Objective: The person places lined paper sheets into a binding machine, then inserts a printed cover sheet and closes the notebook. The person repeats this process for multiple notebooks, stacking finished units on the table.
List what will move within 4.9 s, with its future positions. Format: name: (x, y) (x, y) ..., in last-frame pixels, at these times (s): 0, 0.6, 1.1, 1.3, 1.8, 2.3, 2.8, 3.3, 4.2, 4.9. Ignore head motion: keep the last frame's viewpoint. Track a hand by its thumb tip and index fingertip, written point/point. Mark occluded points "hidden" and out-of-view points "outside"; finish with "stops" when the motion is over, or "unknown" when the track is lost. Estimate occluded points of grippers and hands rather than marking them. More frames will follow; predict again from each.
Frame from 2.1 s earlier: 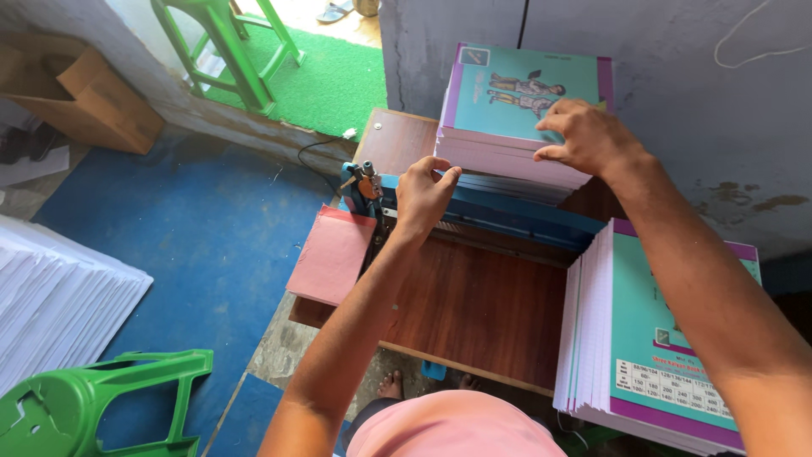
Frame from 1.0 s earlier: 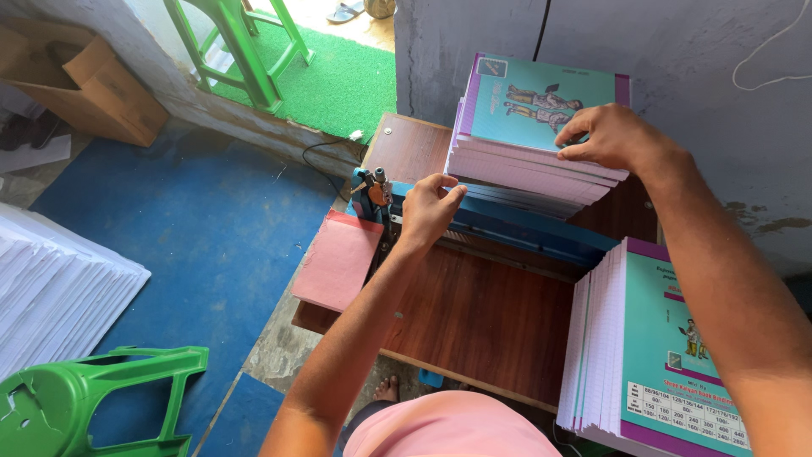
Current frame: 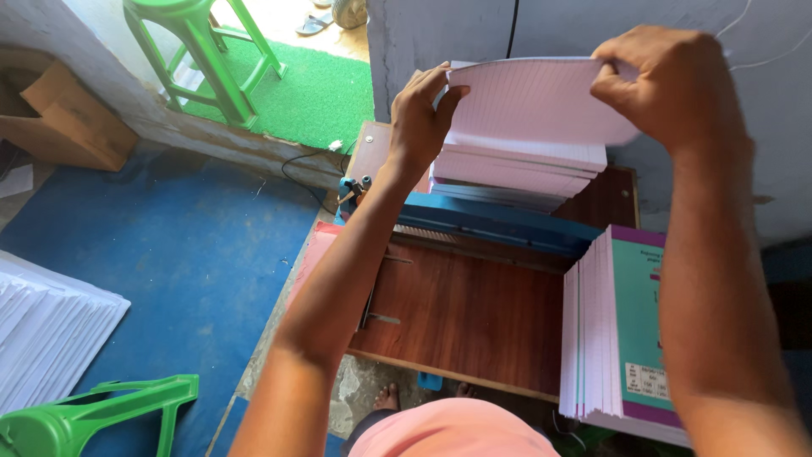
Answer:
lined sheets with teal printed cover: (539, 99) (444, 252) (466, 284) (470, 283) (475, 278) (474, 274) (474, 273) (475, 273) (465, 284) (460, 291)
left hand: (464, 86)/(447, 85) (398, 237)/(388, 241) (399, 271)/(392, 276) (400, 270)/(389, 276) (403, 268)/(407, 257) (405, 261)/(410, 258) (405, 259)/(410, 256) (406, 259)/(411, 257) (382, 282)/(403, 280) (409, 287)/(412, 283)
right hand: (610, 64)/(606, 55) (493, 244)/(494, 234) (519, 291)/(536, 268) (528, 293)/(564, 271) (533, 290)/(541, 277) (537, 278)/(536, 273) (553, 281)/(552, 278) (553, 284)/(547, 278) (546, 329)/(540, 321) (522, 328)/(524, 321)

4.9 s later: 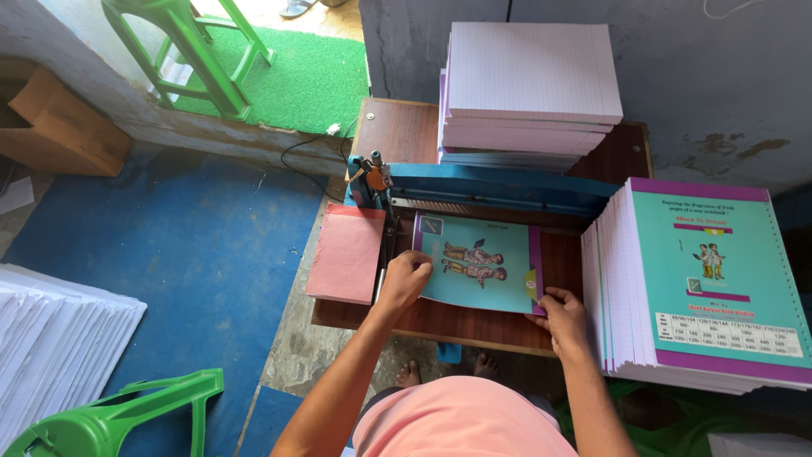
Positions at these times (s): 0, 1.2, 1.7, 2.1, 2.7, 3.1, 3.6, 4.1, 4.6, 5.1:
lined sheets with teal printed cover: (477, 263) (460, 251) (462, 251) (461, 251) (462, 251) (465, 251) (463, 249) (464, 250) (461, 251) (459, 262)
left hand: (426, 263)/(428, 259) (453, 281)/(456, 286) (443, 267)/(444, 272) (442, 264)/(436, 275) (445, 264)/(438, 273) (447, 264)/(437, 272) (444, 259)/(442, 266) (445, 263)/(442, 271) (433, 270)/(440, 271) (432, 295)/(438, 300)
right hand: (542, 294)/(542, 287) (524, 277)/(519, 271) (523, 271)/(527, 260) (512, 249)/(518, 241) (522, 246)/(518, 243) (520, 244)/(516, 241) (520, 244)/(515, 240) (520, 244)/(516, 241) (519, 244)/(517, 240) (513, 279)/(512, 281)

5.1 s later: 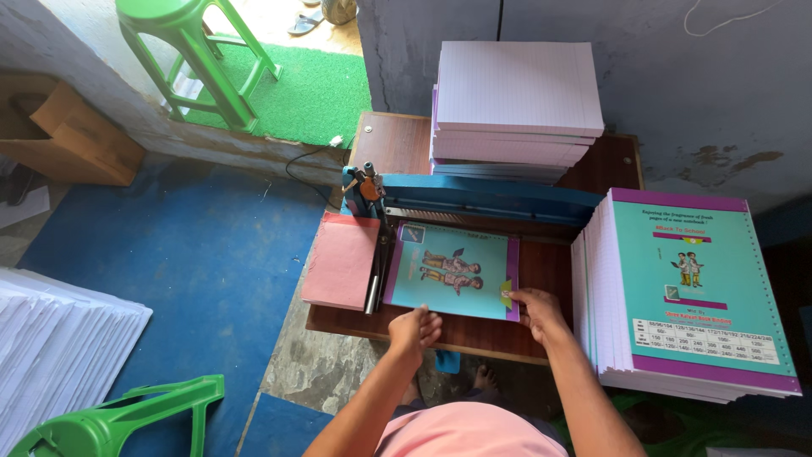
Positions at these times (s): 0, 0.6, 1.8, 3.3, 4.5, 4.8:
lined sheets with teal printed cover: (453, 270) (454, 270) (550, 215) (682, 289) (691, 284) (691, 284)
left hand: (426, 303)/(432, 307) (448, 305)/(457, 283) (493, 201)/(495, 198) (609, 262)/(598, 261) (517, 185)/(512, 184) (520, 180)/(516, 181)
right hand: (505, 287)/(505, 289) (514, 285)/(514, 284) (616, 262)/(614, 249) (737, 343)/(770, 339) (559, 134)/(563, 124) (560, 131)/(560, 126)

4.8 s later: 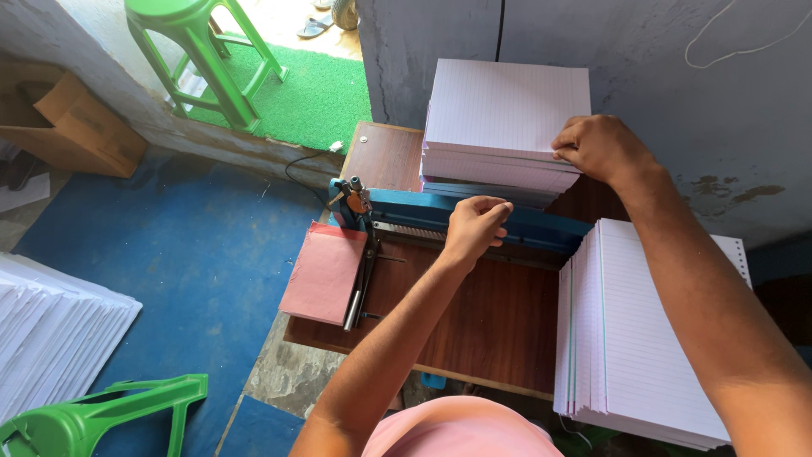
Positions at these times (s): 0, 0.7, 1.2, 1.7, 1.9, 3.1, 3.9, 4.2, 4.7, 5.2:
bundle of lined sheets: (509, 107) (509, 104) (508, 102) (510, 101) (510, 101) (485, 175) (447, 300) (452, 286) (437, 278) (436, 277)
left hand: (509, 203)/(506, 203) (521, 171)/(526, 173) (497, 138)/(502, 143) (502, 139)/(512, 147) (493, 128)/(499, 137) (451, 213)/(460, 223) (424, 326)/(433, 335) (433, 306)/(443, 313) (421, 294)/(429, 300) (420, 294)/(429, 299)
right hand: (554, 155)/(555, 149) (556, 149)/(563, 148) (559, 148)/(559, 145) (560, 148)/(560, 144) (559, 149)/(560, 144) (522, 232)/(516, 231) (481, 335)/(479, 342) (487, 314)/(486, 318) (470, 300)/(470, 302) (470, 301)/(465, 304)

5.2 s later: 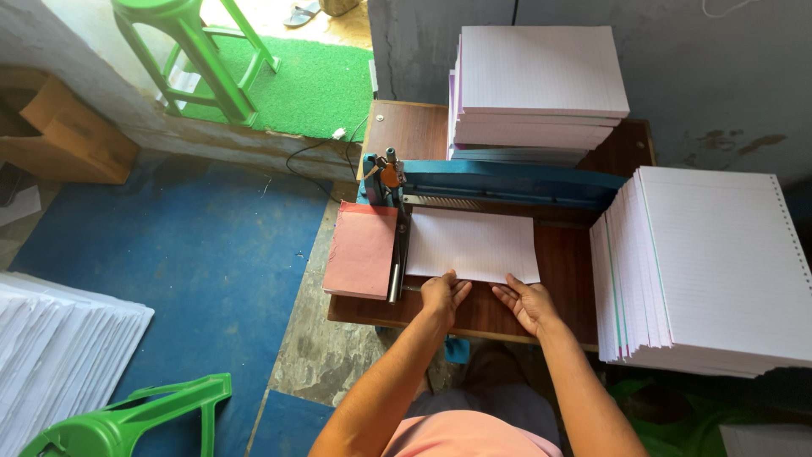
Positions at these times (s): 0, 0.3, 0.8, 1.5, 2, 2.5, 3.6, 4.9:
bundle of lined sheets: (472, 245) (471, 245) (473, 245) (472, 245) (477, 255) (495, 246) (706, 242) (722, 264)
left hand: (451, 266)/(459, 271) (450, 266)/(458, 272) (450, 266)/(459, 273) (452, 268)/(458, 278) (468, 304)/(483, 276) (473, 259)/(485, 244) (609, 218)/(606, 217) (646, 247)/(619, 224)
right hand: (504, 268)/(497, 272) (503, 267)/(497, 273) (504, 268)/(496, 273) (501, 267)/(495, 274) (510, 286)/(502, 291) (544, 266)/(515, 261) (748, 261)/(744, 253) (743, 288)/(778, 287)

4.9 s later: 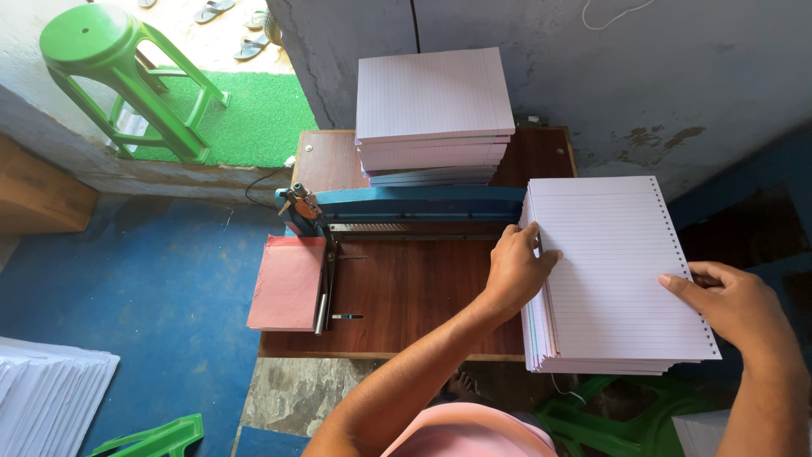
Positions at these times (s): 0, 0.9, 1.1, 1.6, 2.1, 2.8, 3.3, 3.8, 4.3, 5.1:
bundle of lined sheets: (433, 94) (433, 94) (433, 94) (436, 93) (434, 92) (435, 89) (435, 94) (428, 107) (417, 167) (413, 285)
left hand: (558, 255)/(536, 233) (477, 186)/(461, 177) (457, 180)/(441, 173) (444, 181)/(430, 176) (448, 177)/(437, 173) (421, 110)/(429, 120) (416, 114)/(424, 120) (411, 137)/(420, 145) (387, 210)/(397, 211) (395, 313)/(404, 318)
right hand: (662, 284)/(697, 278) (521, 159)/(528, 143) (479, 138)/(483, 123) (477, 133)/(481, 127) (476, 130)/(479, 128) (478, 126)/(483, 123) (480, 136)/(482, 129) (470, 145)/(472, 171) (476, 212)/(477, 214) (462, 309)/(461, 313)

